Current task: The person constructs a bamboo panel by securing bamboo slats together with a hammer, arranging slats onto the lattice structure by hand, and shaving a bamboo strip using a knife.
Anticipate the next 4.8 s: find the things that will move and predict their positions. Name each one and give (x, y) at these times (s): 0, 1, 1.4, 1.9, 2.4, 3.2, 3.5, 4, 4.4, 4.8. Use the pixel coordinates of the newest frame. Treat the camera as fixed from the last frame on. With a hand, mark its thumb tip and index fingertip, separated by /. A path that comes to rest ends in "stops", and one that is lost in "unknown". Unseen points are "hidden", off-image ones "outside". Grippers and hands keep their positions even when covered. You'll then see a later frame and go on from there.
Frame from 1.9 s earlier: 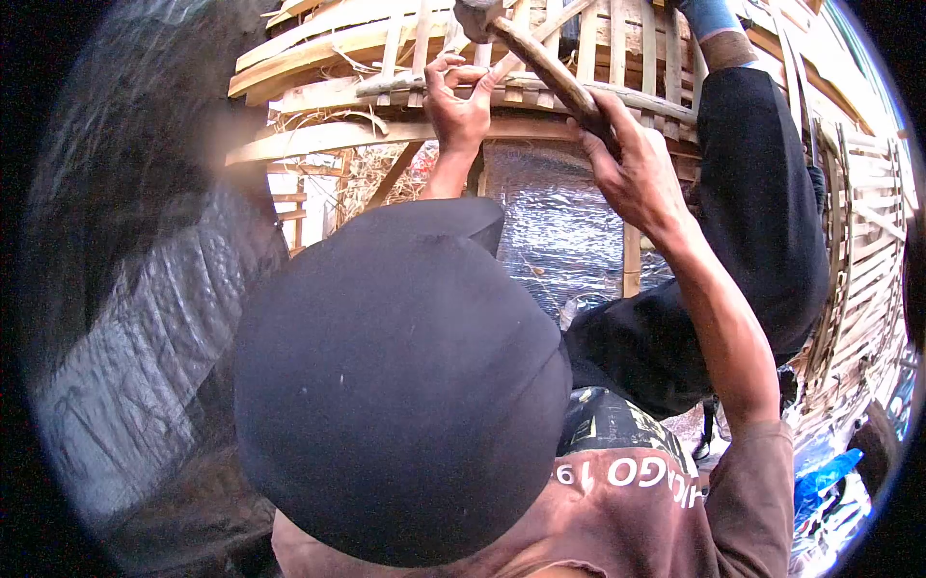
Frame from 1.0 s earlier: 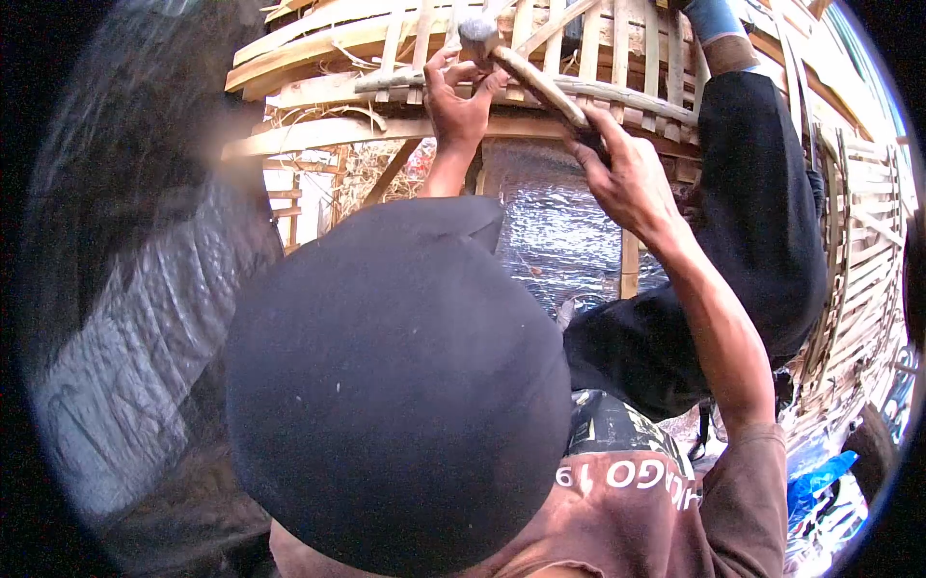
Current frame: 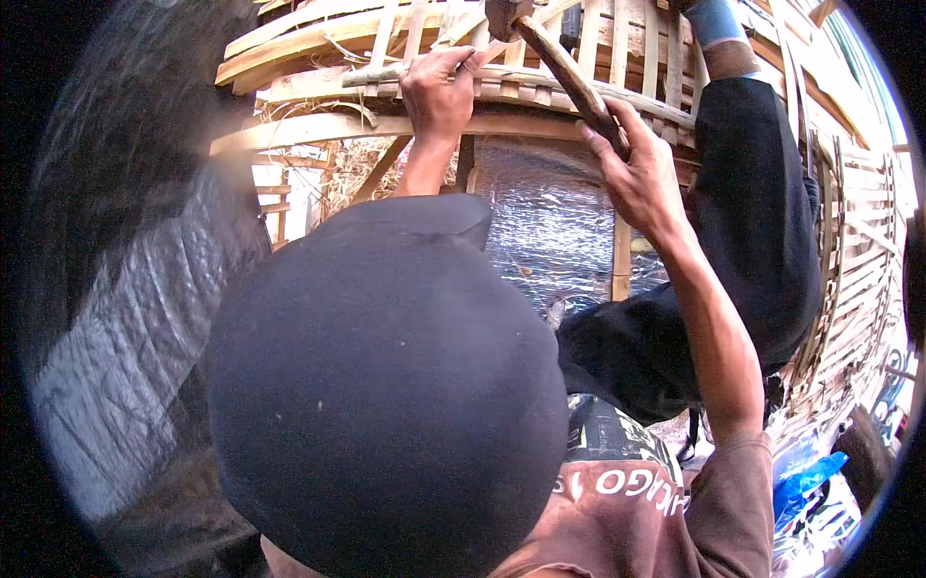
wooden-handled hammer: (557, 61) (548, 63) (593, 70) (630, 149) (589, 205) hidden hidden hidden hidden hidden
thin bamboo slat: (547, 14) (547, 14) (547, 14) (635, 14) outside (217, 135) (272, 224) (332, 322) (344, 338) (357, 311)
left hand: (484, 56)/(474, 54) (479, 42)/(461, 42) (424, 57)/(416, 60) (497, 59)/(484, 50) (458, 10)/(445, 8) (321, 219)/(318, 223) (359, 340)/(355, 340) (340, 417)/(335, 413) (340, 400)/(336, 396) (352, 366)/(349, 364)
right hand: (587, 132)/(597, 103) (579, 131)/(589, 104) (600, 137)/(613, 117) (617, 212)/(630, 182) (597, 250)/(601, 220) (575, 241)/(568, 222) (568, 246)/(561, 226) (565, 254)/(560, 234) (567, 259)/(564, 239) (570, 262)/(568, 241)

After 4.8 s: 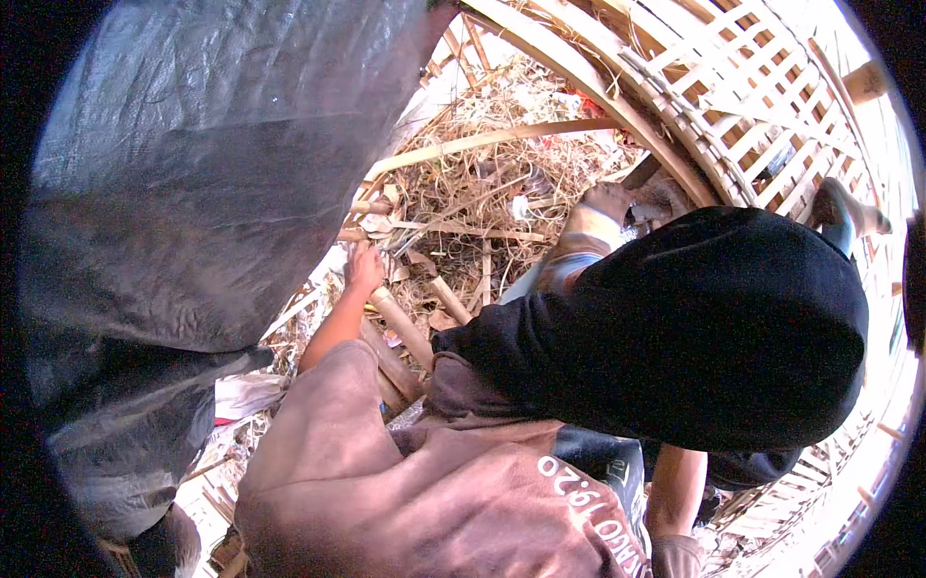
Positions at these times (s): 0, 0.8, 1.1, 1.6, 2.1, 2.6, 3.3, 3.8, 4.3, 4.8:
wooden-handled hammer: hidden (710, 268) (705, 274) (701, 283) (707, 290) stops
left hand: (377, 258)/(376, 255) (546, 163)/(539, 159) (694, 152)/(694, 140) (699, 253)/(700, 255) (700, 267)/(707, 264) (676, 283)/(685, 282) (665, 283)/(680, 278) (670, 286)/(684, 288) (699, 253)/(709, 256) (685, 212)/(688, 212)
right hand: (669, 310)/(675, 295) (718, 327)/(725, 311) (717, 323)/(720, 311) (697, 317)/(704, 306) (688, 323)/(703, 315) (700, 329)/(708, 330) (705, 327)/(713, 327) (788, 428)/(796, 427) (680, 531)/(673, 533) (687, 523)/(682, 522)

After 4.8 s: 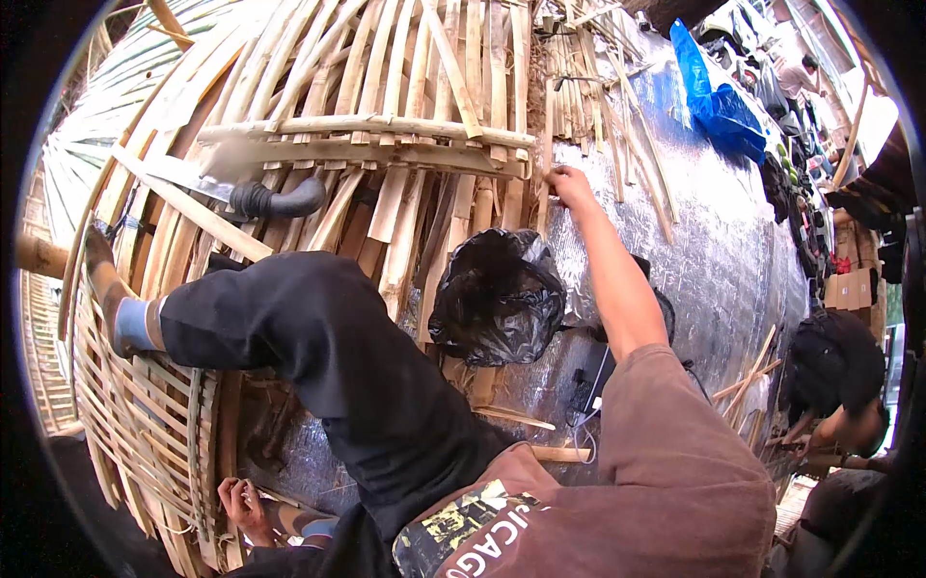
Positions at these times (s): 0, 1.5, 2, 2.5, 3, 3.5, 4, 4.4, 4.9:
long flat bamboo strip: hidden hidden hidden (560, 81) (592, 65) (604, 44) outside hidden hidden
left hand: (247, 487)/(245, 484) (243, 483)/(242, 482) (238, 491)/(238, 491) (239, 503)/(239, 503) (230, 493)/(230, 493) (227, 481)/(226, 481) (211, 478)/(209, 476) (126, 500)/(117, 490) unknown
right hand: (541, 175)/(544, 178) (558, 154)/(564, 153) (550, 128)/(564, 133) (550, 117)/(556, 122) (639, 90)/(636, 100) (660, 50)/(673, 52) unknown

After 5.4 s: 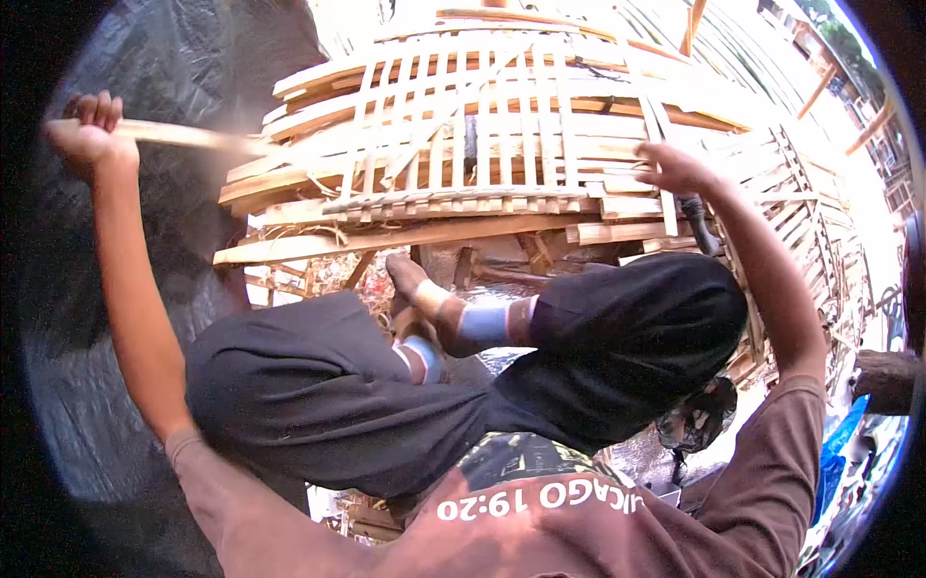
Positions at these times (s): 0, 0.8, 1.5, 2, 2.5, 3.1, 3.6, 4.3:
long flat bamboo strip: (195, 139) (183, 213) (193, 227) (189, 242) (199, 253) (195, 251) (179, 252) (184, 252)
large black-handled knife: (690, 199) (692, 194) (698, 174) (688, 91) (636, 82) (594, 100) (596, 94) (572, 49)
right hand: (637, 177)/(639, 152) (700, 232)/(715, 215) (695, 219)/(706, 214) (678, 150)/(685, 149) (641, 152)/(649, 131) (618, 164)/(622, 141) (622, 161)/(626, 139) (590, 122)/(594, 90)

